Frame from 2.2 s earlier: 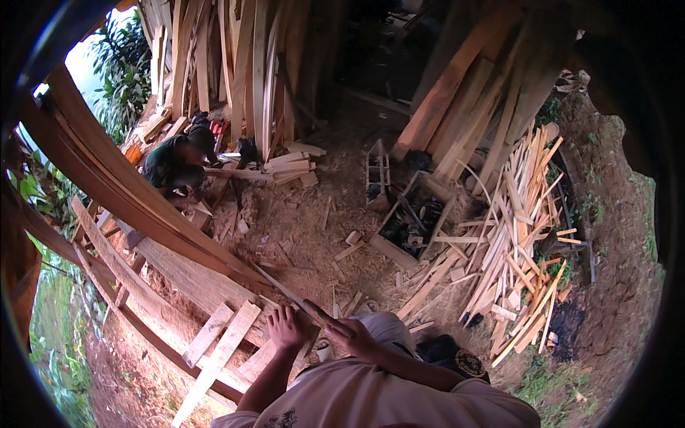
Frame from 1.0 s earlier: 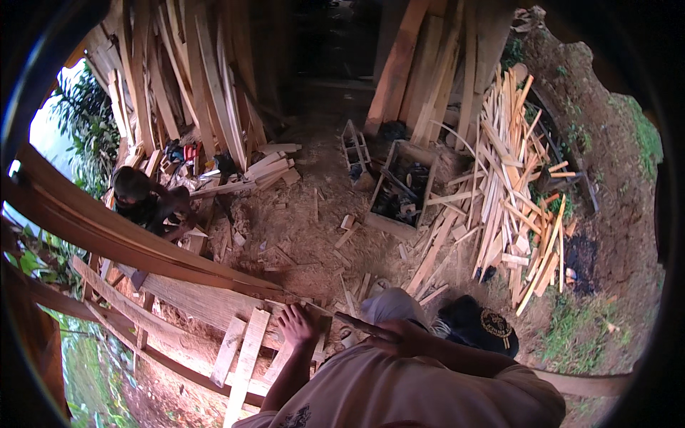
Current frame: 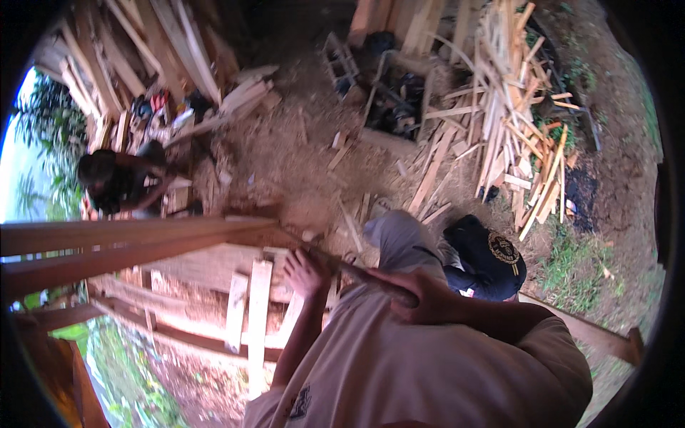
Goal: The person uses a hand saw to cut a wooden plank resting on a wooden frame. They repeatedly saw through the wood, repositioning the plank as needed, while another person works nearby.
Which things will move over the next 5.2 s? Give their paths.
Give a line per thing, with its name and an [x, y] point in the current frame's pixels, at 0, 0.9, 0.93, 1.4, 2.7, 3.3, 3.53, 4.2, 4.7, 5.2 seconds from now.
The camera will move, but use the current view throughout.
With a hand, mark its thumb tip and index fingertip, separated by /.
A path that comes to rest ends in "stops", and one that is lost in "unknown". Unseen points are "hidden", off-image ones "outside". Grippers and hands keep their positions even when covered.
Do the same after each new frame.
hand saw: [348, 269] [349, 260] [352, 260] [315, 241] [363, 264] [304, 241] [292, 225] [427, 194] [439, 192] [432, 193]
short sawn wood piece: [332, 287] [338, 281] [338, 280] [341, 278] [336, 284] [334, 282] [335, 280] [329, 282] [312, 264] [229, 297]
left hand: [315, 256]/[302, 253] [322, 256]/[308, 254] [322, 257]/[308, 254] [324, 258]/[309, 253] [314, 254]/[302, 253] [319, 254]/[301, 251] [317, 252]/[302, 249] [310, 252]/[298, 250] [325, 258]/[298, 241] [240, 286]/[220, 274]
right hand: [396, 306]/[373, 264] [402, 289]/[373, 255] [407, 291]/[378, 256] [367, 265]/[342, 240] [405, 288]/[382, 260] [343, 260]/[325, 238] [352, 251]/[333, 226] [455, 229]/[452, 210] [470, 215]/[467, 206] [468, 216]/[471, 221]

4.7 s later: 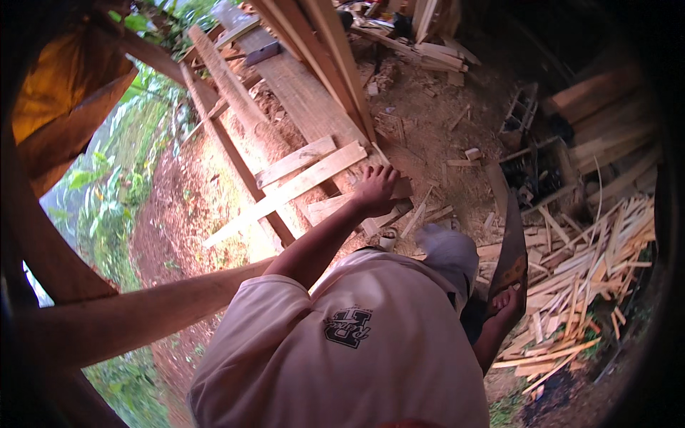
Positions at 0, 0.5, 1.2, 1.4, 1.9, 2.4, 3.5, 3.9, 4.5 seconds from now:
hand saw: [511, 248] [508, 241] [502, 250] [502, 247] [502, 246] [496, 252] [494, 253] [514, 250] [548, 183]
short sawn wood piece: [383, 195] [303, 150] [303, 158] [304, 157] [301, 161] [295, 159] [298, 146] [378, 180] [431, 201]
short pale wooden plank: [295, 162] [295, 162] [295, 162] [295, 162] [294, 167] [287, 166] [294, 149] [382, 179] [437, 194]
left hand: [396, 201]/[393, 170] [319, 152]/[318, 128] [323, 157]/[321, 136] [324, 156]/[321, 136] [317, 163]/[310, 144] [313, 154]/[305, 140] [287, 132]/[291, 129] [374, 163]/[382, 149] [442, 204]/[429, 188]
right hand: [512, 287]/[515, 279] [511, 285]/[509, 289] [502, 293]/[508, 283] [503, 292]/[503, 304] [506, 286]/[514, 275] [501, 283]/[511, 268] [490, 272]/[492, 281] [511, 274]/[521, 263] [527, 200]/[537, 187]

